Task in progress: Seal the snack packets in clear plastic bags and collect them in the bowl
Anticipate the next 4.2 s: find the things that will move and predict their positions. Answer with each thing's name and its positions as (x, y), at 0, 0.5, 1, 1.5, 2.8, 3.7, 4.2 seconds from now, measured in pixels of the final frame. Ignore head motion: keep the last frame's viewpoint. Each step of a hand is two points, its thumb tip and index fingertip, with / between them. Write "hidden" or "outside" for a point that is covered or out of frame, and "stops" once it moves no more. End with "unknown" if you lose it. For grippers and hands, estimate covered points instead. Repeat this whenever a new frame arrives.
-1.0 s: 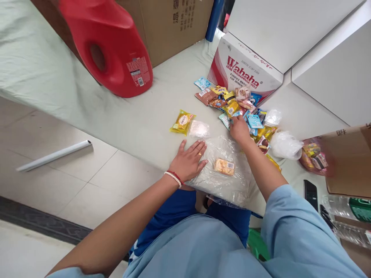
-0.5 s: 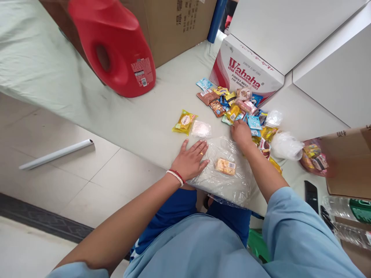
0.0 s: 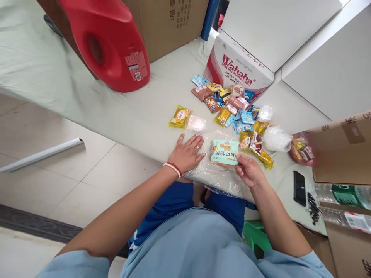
mint green snack packet: (225, 152) (220, 154) (218, 159) (230, 153) hidden (212, 157) (212, 159)
clear plastic bag: (221, 168) (221, 170) (220, 169) (219, 168) (219, 165) (210, 164) (210, 166)
right hand: (236, 156)/(237, 160) (217, 155)/(222, 142) (218, 168)/(216, 148) (224, 163)/(222, 143) unknown

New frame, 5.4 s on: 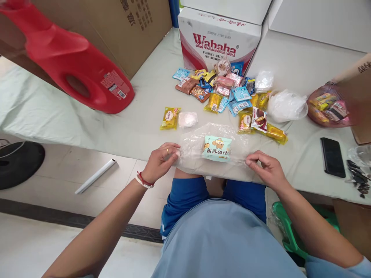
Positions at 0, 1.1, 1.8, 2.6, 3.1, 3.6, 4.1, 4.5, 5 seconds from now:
mint green snack packet: (217, 148) (220, 145) (220, 147) (209, 152) (211, 154) (211, 153) (223, 144) (220, 151) (218, 153)
clear plastic bag: (213, 151) (223, 140) (221, 146) (211, 151) (204, 155) (211, 153) (233, 146) (233, 149) (234, 154)
left hand: (179, 153)/(181, 156) (214, 149)/(220, 143) (213, 150)/(219, 145) (191, 140)/(194, 145) (185, 146)/(191, 149) (197, 149)/(192, 142) (215, 150)/(218, 149) (218, 158)/(220, 149) (216, 161)/(223, 151)
right hand: (247, 162)/(245, 163) (222, 126)/(221, 117) (219, 129)/(219, 131) (217, 154)/(208, 154) (218, 153)/(210, 152) (215, 157)/(207, 152) (217, 157)/(207, 154) (238, 149)/(233, 140) (248, 142)/(244, 144)

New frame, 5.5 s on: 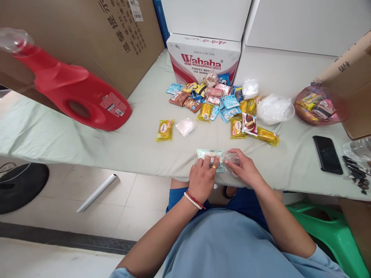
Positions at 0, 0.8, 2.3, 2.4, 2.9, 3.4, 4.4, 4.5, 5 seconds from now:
mint green snack packet: (210, 159) (205, 158) (315, 98) (313, 98) (317, 100) (320, 102) stops
clear plastic bag: (219, 160) (205, 158) (312, 99) (310, 99) (313, 100) (316, 101) stops
wad of folded plastic bags: (186, 127) (186, 127) (186, 127) (186, 127) (186, 127) (199, 134) (250, 118) (256, 116) (256, 116)
clear plastic bag: hidden hidden hidden hidden hidden hidden (218, 172) (221, 172) (232, 176)
left hand: (213, 168)/(218, 157) (203, 156)/(199, 156) (198, 156)/(197, 152) (198, 156)/(198, 153) (193, 153)/(196, 154) (194, 137)/(195, 139) (217, 174)/(215, 177) (219, 176)/(220, 179) (228, 181)/(228, 184)
right hand: (228, 160)/(229, 156) (214, 154)/(209, 154) (311, 94)/(312, 96) (309, 100)/(312, 103) (280, 151)/(278, 142) (280, 155)/(280, 149) unknown

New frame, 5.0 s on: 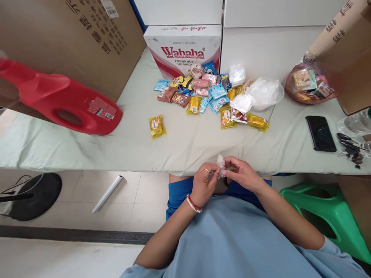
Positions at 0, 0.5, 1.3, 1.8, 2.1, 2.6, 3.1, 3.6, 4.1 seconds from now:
clear plastic bag: (221, 165) (233, 159) (223, 171) (216, 163) (217, 168) (219, 176) (215, 170) (212, 166) (207, 159)
left hand: (217, 170)/(217, 173) (215, 166)/(212, 164) (218, 168)/(216, 175) (207, 162)/(204, 175) (210, 171)/(212, 181) (210, 177)/(209, 171) (194, 164)/(190, 169) (192, 167)/(192, 163) (185, 158)/(178, 159)
right hand: (225, 168)/(224, 165) (235, 166)/(239, 167) (226, 167)/(227, 171) (233, 164)/(231, 162) (232, 163)/(229, 168) (226, 178)/(230, 178) (235, 181)/(235, 174) (236, 175)/(238, 173) (237, 173)/(239, 172)

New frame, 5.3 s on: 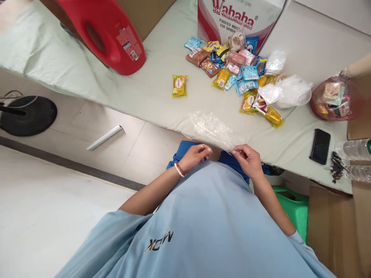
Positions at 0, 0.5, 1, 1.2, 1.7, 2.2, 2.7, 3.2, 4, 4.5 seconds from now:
clear plastic bag: (213, 131) (219, 135) (226, 144) (223, 144) (219, 139) (218, 136) (215, 115) (223, 124) (224, 117) (216, 118)
left hand: (214, 149)/(211, 153) (225, 144)/(218, 146) (201, 139)/(198, 138) (204, 144)/(206, 132) (199, 129)/(199, 133) (205, 120)/(206, 125) (186, 96)/(188, 104) (198, 110)/(201, 111) (205, 119)/(200, 118) (195, 117)/(185, 127)
right hand: (234, 151)/(233, 152) (234, 147)/(236, 148) (249, 149)/(251, 144) (240, 152)/(238, 140) (245, 145)/(245, 147) (227, 135)/(228, 126) (244, 114)/(246, 118) (232, 104)/(228, 102) (230, 87)/(231, 89) (232, 93)/(230, 89)

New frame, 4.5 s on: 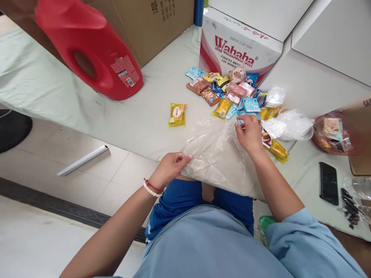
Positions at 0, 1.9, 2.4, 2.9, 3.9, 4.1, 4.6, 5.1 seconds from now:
clear plastic bag: (219, 154) (230, 153) (217, 154) (218, 154) (212, 158) (213, 158) (216, 157) (217, 158)
light blue snack packet: (252, 105) (252, 105) (252, 105) (252, 105) (214, 147) (217, 147) stops
small light blue snack packet: (231, 112) (231, 112) (231, 112) (231, 112) (231, 112) (231, 112) (231, 106) (238, 128)
left hand: (195, 155)/(183, 166) (235, 163)/(234, 156) (207, 157)/(204, 141) (209, 165)/(206, 141) (210, 165)/(202, 137) stops

